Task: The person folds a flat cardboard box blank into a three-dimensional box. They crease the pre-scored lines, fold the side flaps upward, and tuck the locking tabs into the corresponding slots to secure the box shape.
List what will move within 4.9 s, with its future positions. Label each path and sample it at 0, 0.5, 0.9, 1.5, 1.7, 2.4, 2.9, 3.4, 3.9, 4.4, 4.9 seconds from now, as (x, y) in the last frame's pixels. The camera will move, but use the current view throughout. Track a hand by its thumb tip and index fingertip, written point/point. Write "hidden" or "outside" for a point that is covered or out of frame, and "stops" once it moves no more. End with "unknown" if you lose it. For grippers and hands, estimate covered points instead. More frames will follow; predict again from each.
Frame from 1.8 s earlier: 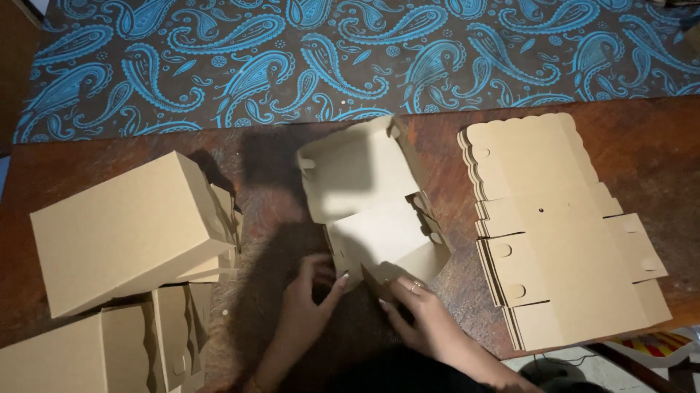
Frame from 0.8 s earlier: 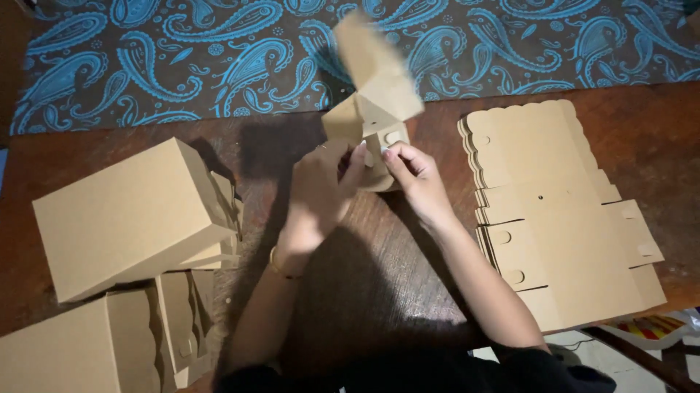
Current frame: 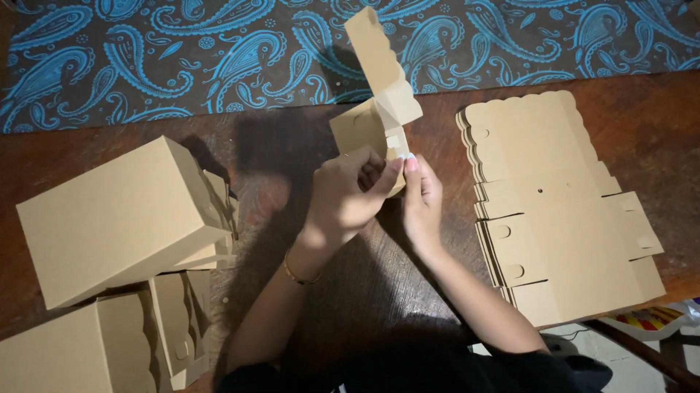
small brown cardboard box with scalloped lid: (380, 115) (405, 122) (405, 157) (390, 164) (423, 177) (430, 191) (434, 202) (392, 206) (375, 220) (376, 270) (380, 258)
left hand: (397, 163)/(383, 175) (394, 184)/(377, 194) (368, 236)/(359, 238) (364, 238)/(347, 226) (373, 244)/(359, 231) (370, 251)/(353, 255) (363, 257)/(352, 258) (353, 272)/(334, 293) (309, 241)/(290, 207) (313, 245)/(309, 214) (321, 263)/(319, 222)
right hand: (413, 157)/(399, 181) (403, 177)/(396, 192) (378, 226)/(375, 225) (368, 243)/(368, 239) (375, 256)/(381, 245) (372, 258)/(367, 245) (372, 268)/(367, 253) (424, 270)/(416, 252) (454, 199)/(434, 187) (432, 219)/(410, 214) (434, 242)/(435, 229)

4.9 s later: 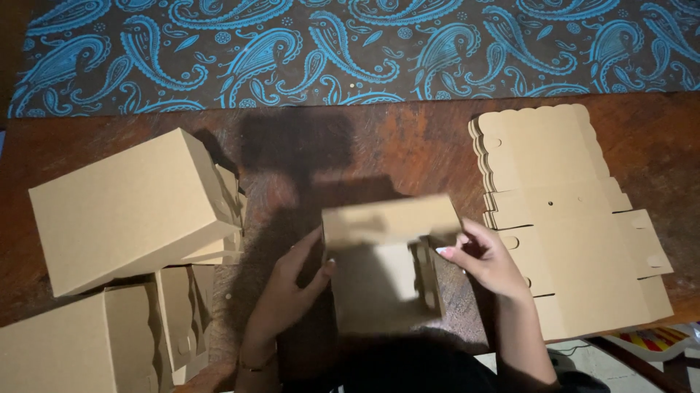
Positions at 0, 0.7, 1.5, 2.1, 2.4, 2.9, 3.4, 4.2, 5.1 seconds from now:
small brown cardboard box with scalloped lid: (388, 262) (377, 251) (384, 241) (397, 196) (395, 196) (391, 193) (399, 188) (381, 213) (379, 241)
left hand: (330, 264)/(330, 223) (317, 264)/(323, 224) (380, 299)/(322, 207) (403, 219)/(346, 149) (401, 220)/(347, 147) (403, 220)/(345, 146) (414, 231)/(357, 170) (348, 258)/(351, 212) (406, 265)/(389, 215)
right hand: (443, 249)/(445, 236) (443, 248)/(421, 230) (439, 240)/(428, 210) (416, 223)/(430, 174) (419, 217)/(428, 177) (413, 227)/(417, 178) (425, 213)/(427, 169) (407, 258)/(425, 187) (399, 245)/(405, 194)

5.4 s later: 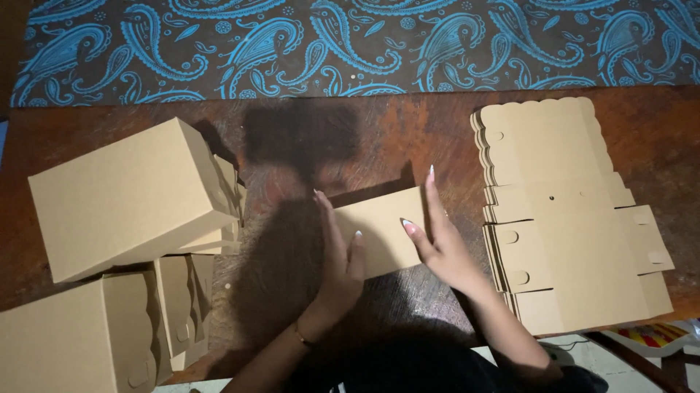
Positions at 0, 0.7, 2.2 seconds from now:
small brown cardboard box with scalloped lid: (378, 233) (376, 231) (360, 221)
left hand: (357, 236)/(324, 195) (347, 229)/(314, 192) (347, 233)/(310, 199)
right hand: (409, 225)/(426, 174) (411, 218)/(425, 173) (402, 222)/(400, 184)

